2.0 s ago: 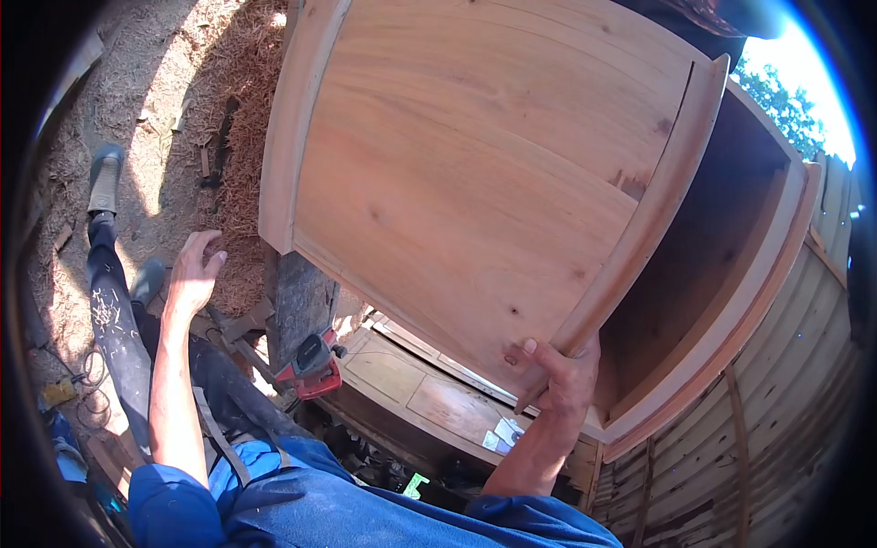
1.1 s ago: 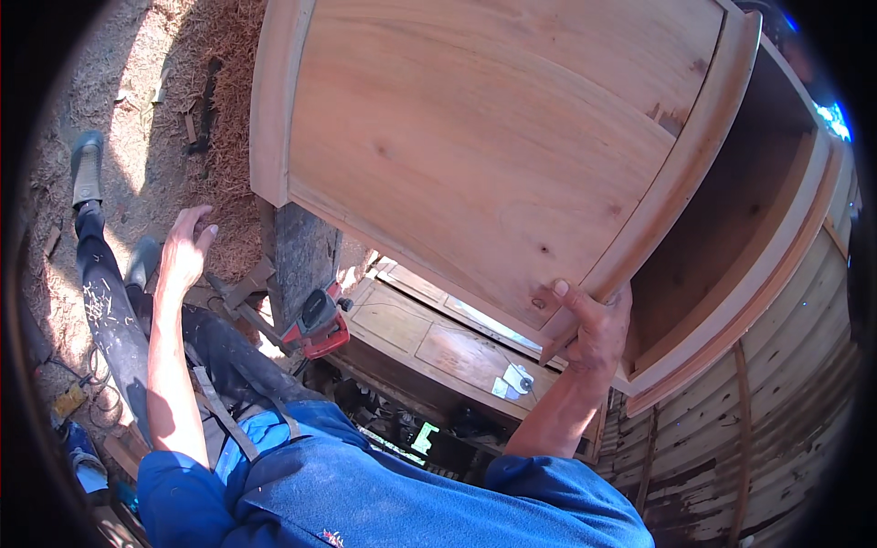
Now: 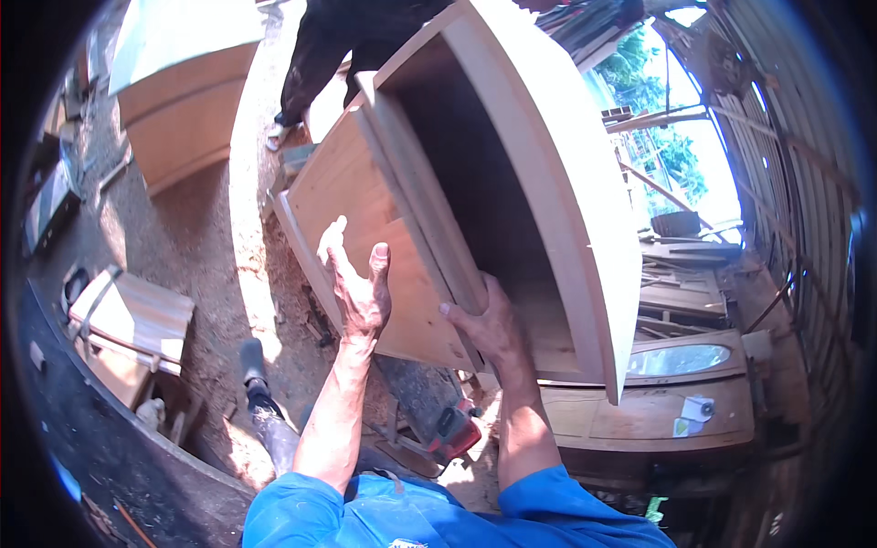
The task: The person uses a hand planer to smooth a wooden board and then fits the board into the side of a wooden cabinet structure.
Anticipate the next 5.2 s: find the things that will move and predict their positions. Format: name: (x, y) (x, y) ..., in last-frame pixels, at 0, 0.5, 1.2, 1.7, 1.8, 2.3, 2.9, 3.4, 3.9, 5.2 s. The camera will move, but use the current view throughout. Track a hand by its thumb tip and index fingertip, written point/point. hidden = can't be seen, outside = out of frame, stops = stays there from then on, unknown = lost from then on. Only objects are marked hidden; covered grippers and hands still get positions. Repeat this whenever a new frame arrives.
wooden door panel: (377, 247) (390, 310) (306, 291) (415, 452) (436, 458) (476, 404) (459, 403) (456, 406) (437, 395) (440, 386)
red electric hand planer: (452, 433) (452, 433) (452, 433) (452, 433) (452, 433) (452, 433) (454, 426) (517, 493) (521, 496) (521, 461)
left hand: (384, 246)/(338, 221) (358, 205)/(313, 184) (282, 275)/(280, 277) (399, 440)/(377, 416) (429, 446)/(406, 421) (478, 401)/(462, 369) (489, 326)/(476, 308) (480, 305)/(479, 313) (463, 315)/(452, 300) (452, 310)/(442, 305)
right hand: (447, 309)/(479, 268) (408, 302)/(471, 256) (363, 391)/(358, 372) (449, 507)/(449, 497) (459, 508)/(461, 499) (485, 460)/(492, 446) (450, 425)/(449, 425) (523, 503)/(522, 504) (546, 523)/(537, 505) (541, 483)/(538, 467)

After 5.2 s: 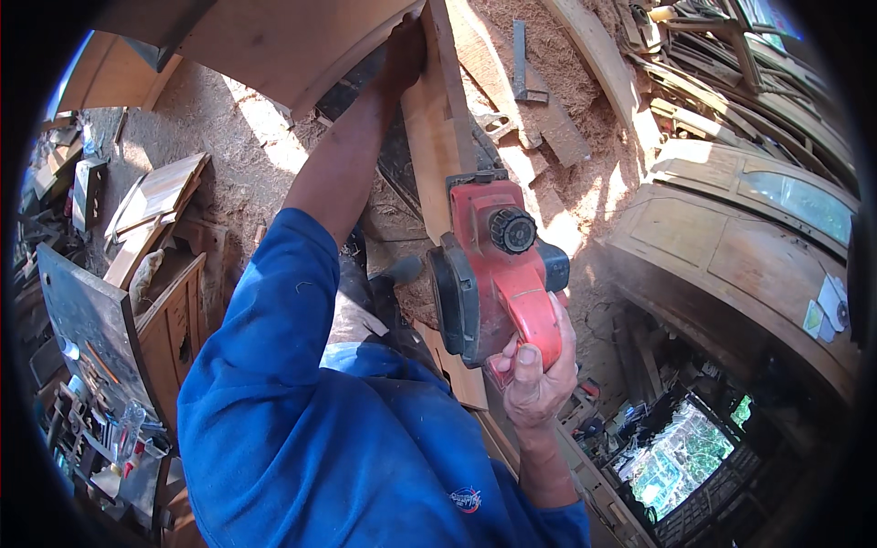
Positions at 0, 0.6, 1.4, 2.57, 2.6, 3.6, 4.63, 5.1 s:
wooden door panel: (438, 137) (432, 122) (428, 144) (452, 157) (451, 159) (441, 143) (426, 112) (447, 240)
red electric hand planer: (499, 271) (491, 210) (488, 134) (515, 350) (514, 351) (505, 289) (489, 179) (473, 126)
left hand: (421, 19)/(414, 22) (426, 21)/(430, 24) (438, 23)/(437, 27) (429, 31)/(426, 31) (430, 32)/(427, 32) (425, 26)/(420, 25) (422, 20)/(427, 25) (411, 16)/(425, 24)
right hand: (525, 343)/(549, 299) (526, 261)/(545, 225) (534, 120)/(552, 116) (539, 408)/(557, 370) (533, 417)/(553, 381) (519, 355)/(548, 318) (518, 202)/(545, 178) (511, 105)/(530, 101)

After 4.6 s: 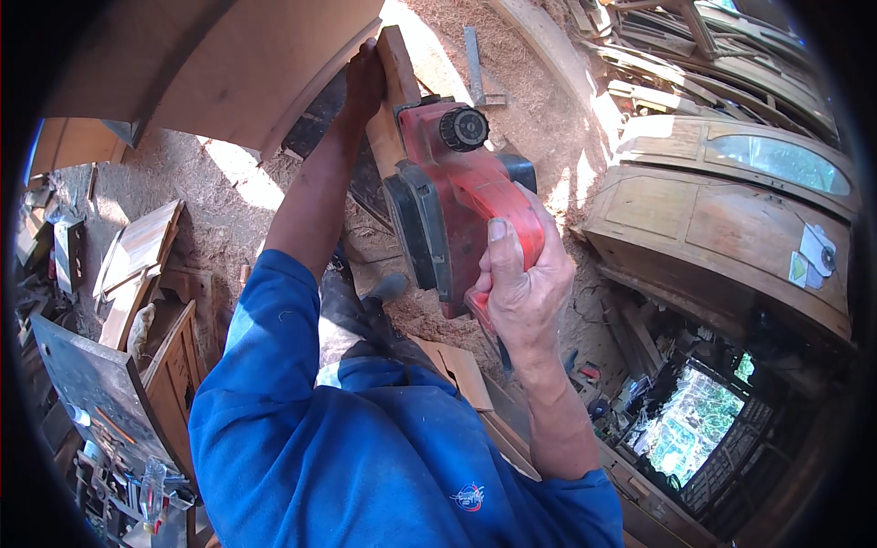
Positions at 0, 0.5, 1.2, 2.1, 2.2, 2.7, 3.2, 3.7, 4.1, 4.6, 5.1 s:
wooden door panel: (388, 137) (426, 257) (428, 237) (423, 209) (420, 203) (400, 183) (402, 193) (401, 184) (395, 178) (421, 167) (384, 245)
red electric hand planer: (459, 203) (437, 156) (427, 103) (424, 61) (426, 41) (528, 144) (475, 229) (462, 223) (460, 219) (471, 219) (471, 219)
left hand: (372, 45)/(378, 49) (361, 42)/(375, 48) (393, 44)/(409, 39) (385, 47)/(401, 40) (377, 53)/(393, 45) (351, 42)/(376, 55) (356, 33)/(374, 49) (344, 32)/(367, 58) (341, 39)/(362, 63) (404, 44)/(409, 62) (386, 206)/(344, 190)
right hand: (490, 226)/(512, 195) (472, 139)/(488, 125) (459, 47)/(467, 61) outside/(471, 15) outside (559, 128)/(552, 157) (481, 229)/(487, 229) (461, 229)/(472, 224) (456, 230)/(467, 224) (440, 245)/(453, 222) (425, 316)/(440, 302)

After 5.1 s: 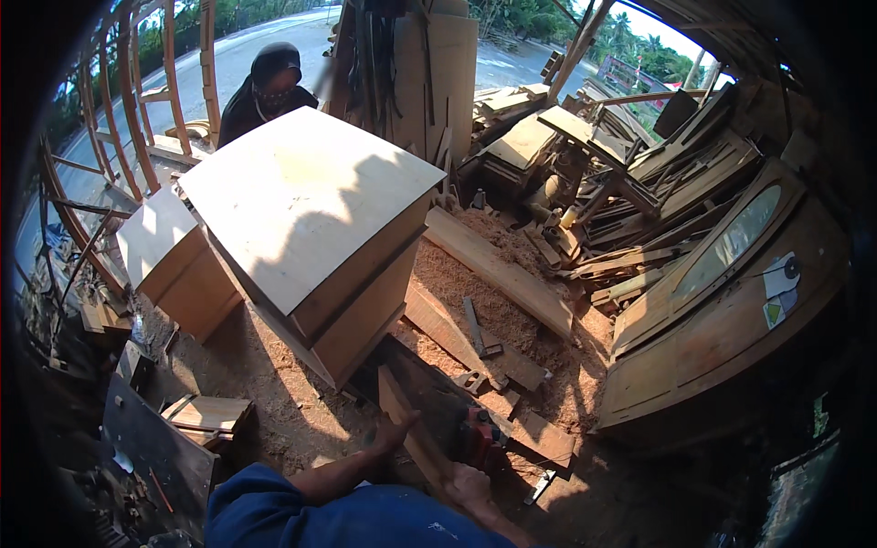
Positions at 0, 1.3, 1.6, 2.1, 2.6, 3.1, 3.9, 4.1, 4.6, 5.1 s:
wooden door panel: (415, 438) (257, 351) (262, 326) (254, 316) (256, 311) (251, 307) (277, 316) (277, 320) (267, 309) (271, 313)
left hand: (416, 415)/(391, 410) (239, 302)/(222, 294) (243, 273)/(225, 268) (241, 260)/(223, 260) (244, 256)/(232, 254) (230, 252)/(224, 248) (239, 257)/(236, 251) (234, 258)/(231, 250) (246, 246)/(239, 239) (245, 232)/(236, 237)
right hand: (442, 479)/(452, 473) (282, 390)/(293, 382) (294, 366)/(301, 366) (272, 335)/(284, 327) (275, 328)/(287, 318) (277, 330)/(270, 306) (326, 360)/(334, 364) (328, 361)/(336, 365) (260, 291)/(265, 248) (270, 287)/(274, 259)

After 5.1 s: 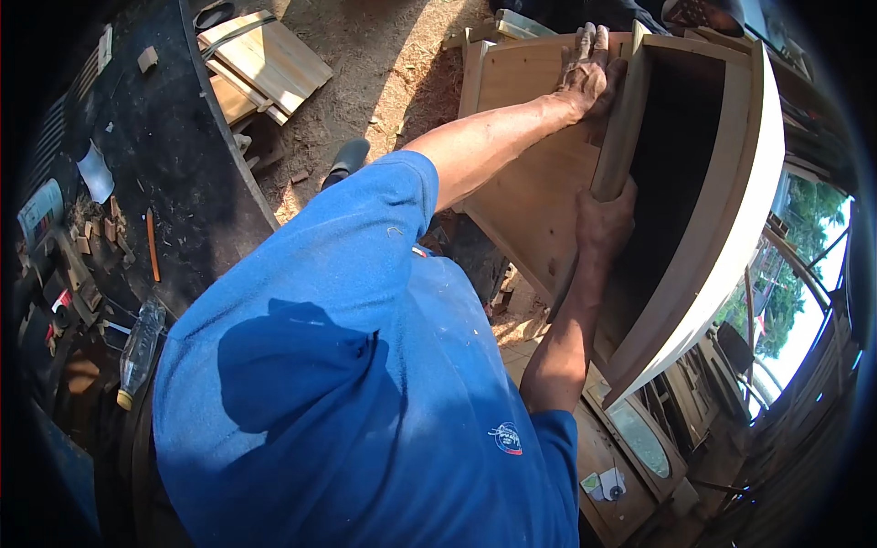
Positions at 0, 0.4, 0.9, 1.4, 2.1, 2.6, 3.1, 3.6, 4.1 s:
wooden door panel: (537, 171) (539, 167) (556, 152) stops
left hand: (627, 65)/(599, 28) (630, 67)/(603, 27) (505, 138)/(486, 141) (483, 153)/(469, 173) (479, 168)/(475, 188) (472, 183)/(477, 200) (469, 188)/(475, 202) stops
right hand: (587, 189)/(622, 171) (590, 188)/(626, 175) (589, 195)/(624, 183) (589, 196)/(626, 184) stops

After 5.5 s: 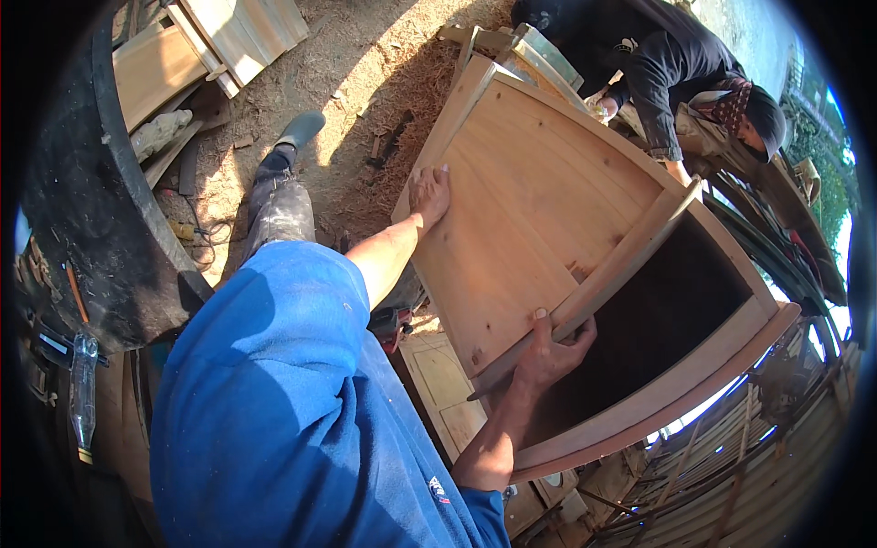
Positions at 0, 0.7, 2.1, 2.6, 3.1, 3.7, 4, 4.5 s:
left hand: (447, 170)/(434, 171) (451, 168)/(437, 174) (459, 169)/(434, 176) (472, 167)/(440, 173) stops
right hand: (544, 314)/(580, 307) (540, 314)/(579, 305) (542, 319)/(578, 313) (552, 313)/(587, 312) (545, 317)/(586, 313) (540, 322)/(588, 314) (499, 362)/(548, 352) (497, 360)/(541, 355)

